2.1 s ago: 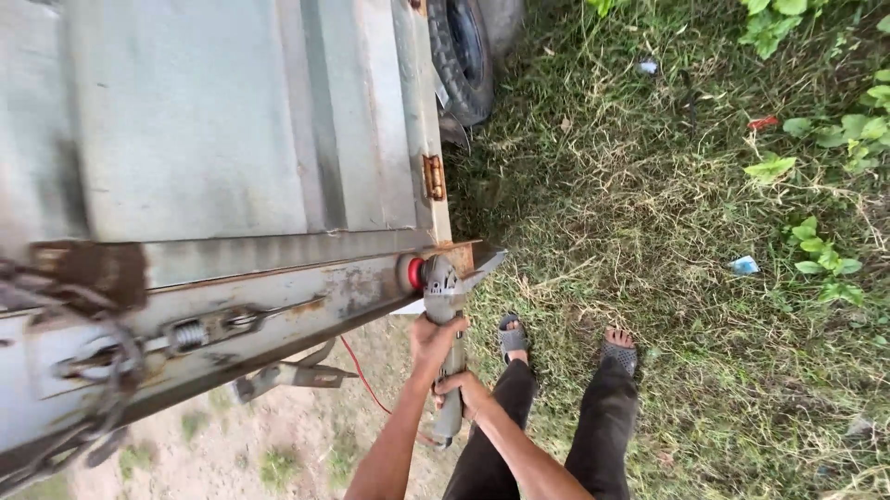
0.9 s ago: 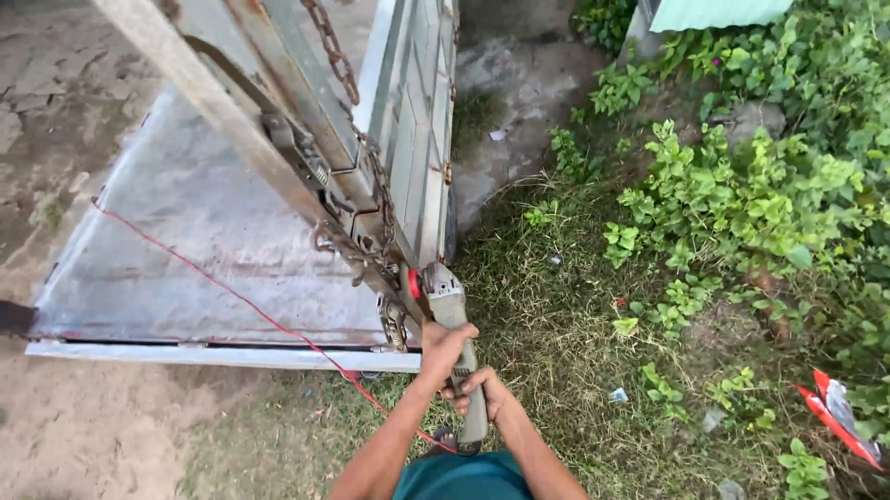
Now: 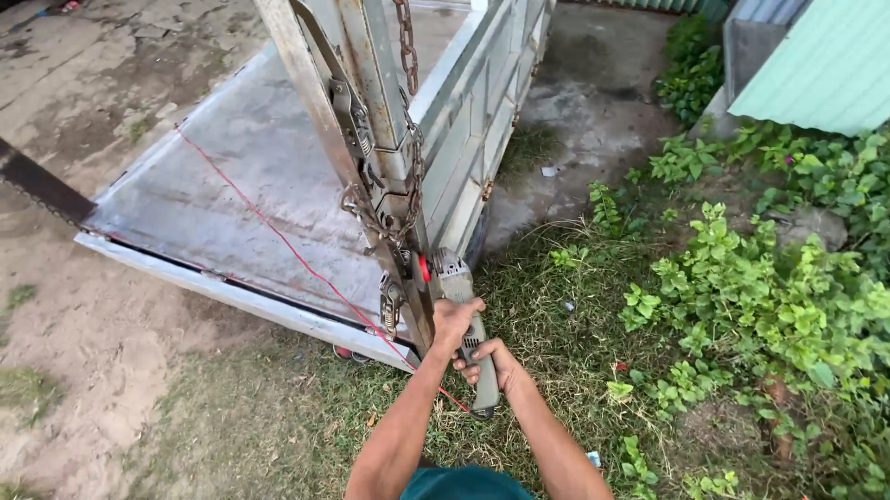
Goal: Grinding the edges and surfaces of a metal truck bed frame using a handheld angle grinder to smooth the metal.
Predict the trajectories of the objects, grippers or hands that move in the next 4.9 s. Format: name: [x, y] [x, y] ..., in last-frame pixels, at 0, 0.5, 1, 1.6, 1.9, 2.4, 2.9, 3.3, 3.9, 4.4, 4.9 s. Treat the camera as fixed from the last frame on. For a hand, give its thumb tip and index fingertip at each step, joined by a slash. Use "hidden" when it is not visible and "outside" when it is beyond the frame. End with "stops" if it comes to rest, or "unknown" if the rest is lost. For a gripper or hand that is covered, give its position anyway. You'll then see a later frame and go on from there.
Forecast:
gray angle grinder with red wire cup brush: [466, 322] [478, 315] [475, 333] [469, 349] [462, 357] [464, 355] [471, 324] [471, 360] [469, 350] [468, 374] [469, 349]
left hand: [485, 306]/[476, 316] [501, 300]/[481, 306] [491, 321]/[478, 324] [477, 345]/[472, 343] [473, 356]/[465, 340] [474, 355]/[468, 340] [481, 339]/[469, 316] [479, 360]/[470, 350] [481, 353]/[472, 340] [476, 368]/[473, 366] [478, 351]/[472, 344]
right hand: [474, 359]/[453, 353] [491, 355]/[471, 351] [480, 366]/[472, 362] [474, 386]/[469, 378] [464, 388]/[461, 375] [465, 386]/[462, 373] [481, 360]/[475, 342] [475, 389]/[470, 375] [473, 382]/[470, 366] [472, 399]/[472, 391] [476, 382]/[474, 365]

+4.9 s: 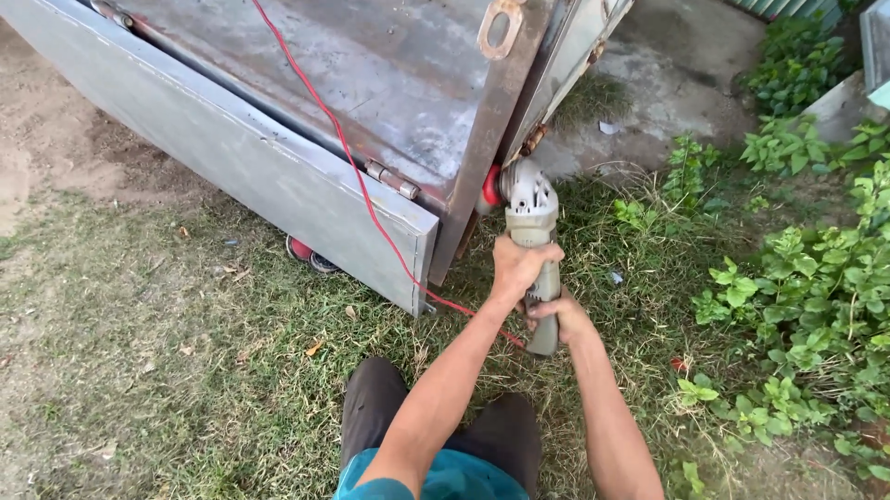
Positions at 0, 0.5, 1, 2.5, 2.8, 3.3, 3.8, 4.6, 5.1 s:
gray angle grinder with red wire cup brush: [535, 250] [482, 312] [493, 283] [502, 293] [495, 308] [489, 314] [533, 262] [502, 303] [492, 312]
left hand: [565, 249]/[547, 239] [508, 304]/[490, 296] [526, 284]/[499, 271] [524, 289]/[510, 281] [513, 297]/[501, 296] [508, 301]/[499, 303] [555, 266]/[540, 252] [523, 296]/[507, 291] [508, 305]/[501, 296]
right hand: [528, 315]/[524, 288] [470, 352]/[467, 336] [482, 337]/[480, 318] [499, 343]/[504, 327] [489, 350]/[493, 337] [483, 355]/[488, 340] [524, 320]/[525, 295] [494, 347]/[498, 331] [491, 357]/[488, 346]

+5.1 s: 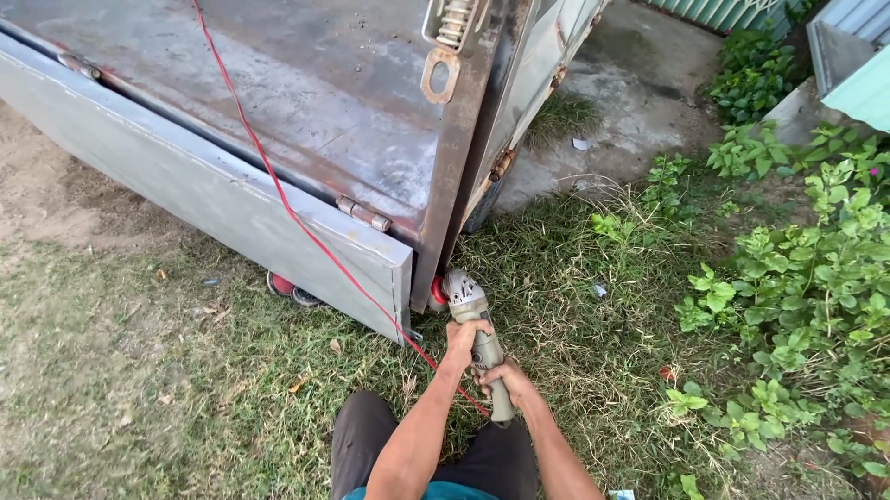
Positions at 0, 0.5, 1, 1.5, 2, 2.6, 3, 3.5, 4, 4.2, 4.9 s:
gray angle grinder with red wire cup brush: [477, 336] [501, 278] [482, 306] [481, 333] [477, 311] [506, 254] [522, 228] [518, 235] [515, 254] [511, 220] [522, 213]
left hand: [492, 328]/[484, 320] [535, 272]/[512, 263] [509, 308]/[490, 296] [511, 327]/[499, 311] [507, 301]/[496, 294] [549, 249]/[511, 242] [573, 228]/[530, 218] [554, 235]/[520, 230] [562, 257]/[550, 242] [561, 219]/[542, 199] [592, 215]/[542, 191]
right hand: [479, 383]/[475, 371] [494, 336]/[495, 312] [465, 356]/[476, 330] [447, 378]/[449, 364] [443, 347]/[440, 341] [471, 285]/[468, 282] [480, 255]/[475, 254] [489, 260]/[483, 258] [463, 294]/[462, 281] [463, 261]/[459, 254] [469, 265]/[462, 258]

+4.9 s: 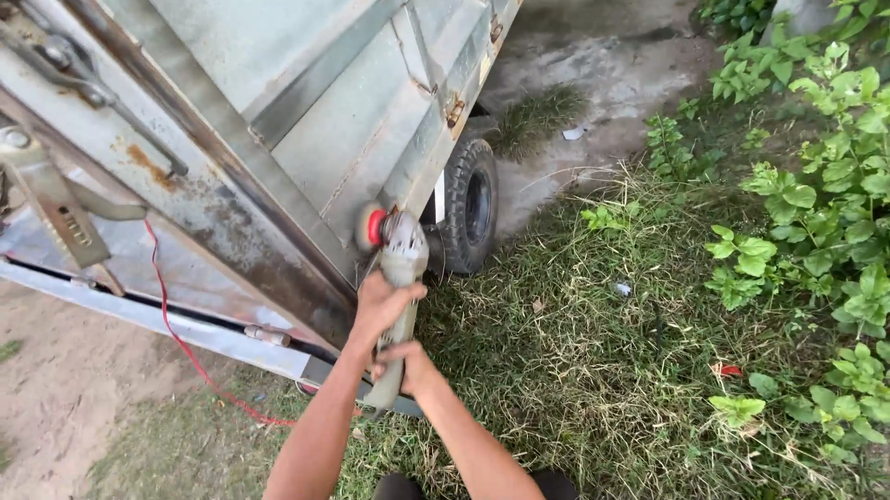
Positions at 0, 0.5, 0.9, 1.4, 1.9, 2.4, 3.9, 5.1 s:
gray angle grinder with red wire cup brush: [398, 299] [454, 325] [437, 304] [436, 296] [435, 301] [416, 366] [419, 335] [410, 345]
left hand: [430, 291]/[399, 277] [466, 319]/[465, 306] [457, 295]/[447, 285] [453, 286]/[444, 273] [457, 289]/[441, 281] [433, 356]/[422, 335] [439, 326]/[420, 305] [427, 337]/[417, 319]
right hand: [378, 357]/[375, 351] [429, 376]/[435, 362] [412, 355]/[419, 343] [410, 345]/[419, 328] [409, 344]/[414, 338] [390, 425]/[408, 400] [387, 388]/[394, 374] [390, 408]/[399, 386]

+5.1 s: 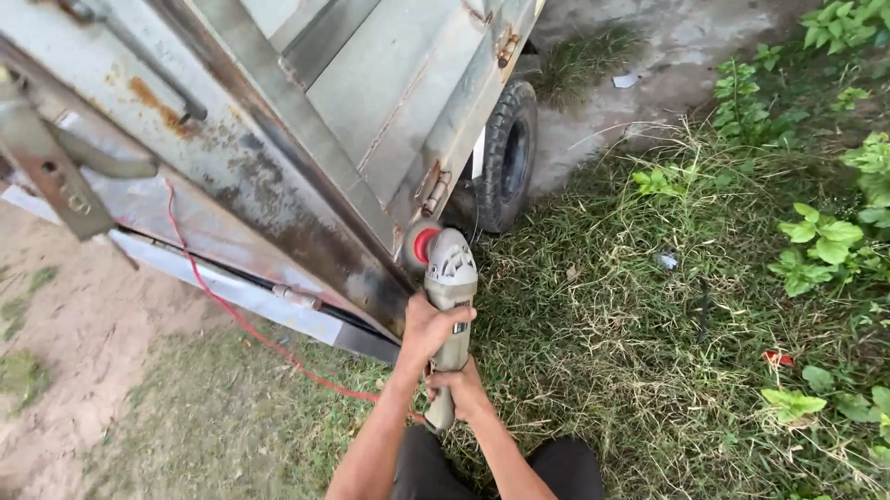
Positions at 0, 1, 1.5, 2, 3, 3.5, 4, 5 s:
gray angle grinder with red wire cup brush: [449, 317] [452, 406] [445, 395] [454, 381] [456, 371] [467, 390] [459, 369] [425, 397]
left hand: [472, 314]/[460, 291] [476, 394]/[467, 381] [464, 381]/[453, 370] [476, 375]/[460, 348] [477, 363]/[473, 342] [485, 378]/[480, 364] [481, 363]/[456, 340] [449, 393]/[422, 375]
right hand: [423, 381]/[432, 357] [427, 455]/[432, 446] [426, 449]/[427, 440] [433, 442]/[437, 428] [427, 424]/[433, 409] [441, 437]/[446, 429] [431, 424]/[437, 415] [396, 450]/[401, 440]

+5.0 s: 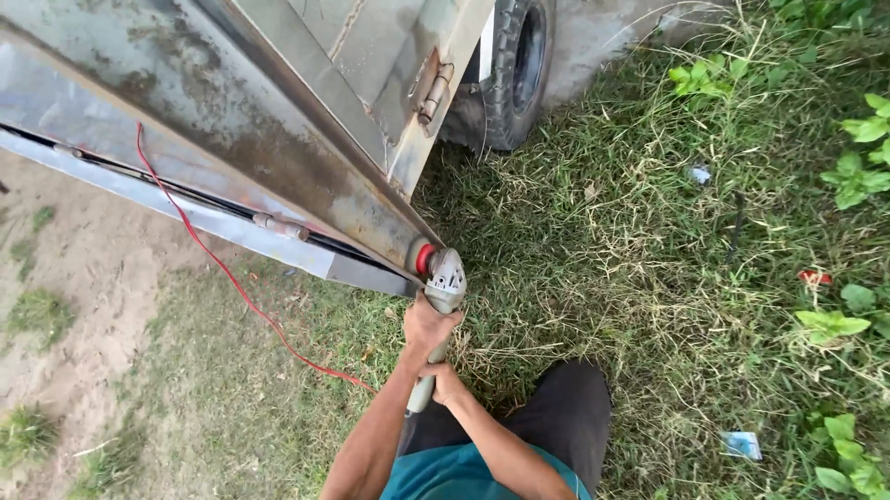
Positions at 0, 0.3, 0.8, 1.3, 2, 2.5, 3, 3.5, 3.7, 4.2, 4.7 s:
gray angle grinder with red wire cup brush: [438, 319] [440, 323] [440, 337] [439, 321] [435, 321] [432, 321] [425, 320] [434, 324] [431, 328] [443, 346] [452, 341]
left hand: [463, 315]/[434, 298] [469, 316]/[441, 305] [462, 333]/[441, 309] [459, 320]/[435, 292] [452, 319]/[436, 294] [455, 319]/[431, 302] [453, 318]/[426, 303] [457, 320]/[431, 304] [460, 325]/[433, 311] [468, 342]/[451, 323] [474, 340]/[466, 319]
right hand: [412, 369]/[416, 360] [411, 368]/[418, 363] [413, 382]/[417, 381] [414, 371]/[421, 349] [409, 369]/[413, 356] [409, 373]/[409, 357] [399, 370]/[404, 349] [407, 372]/[410, 357] [407, 378]/[409, 365] [418, 389]/[418, 378] [421, 381]/[432, 376]

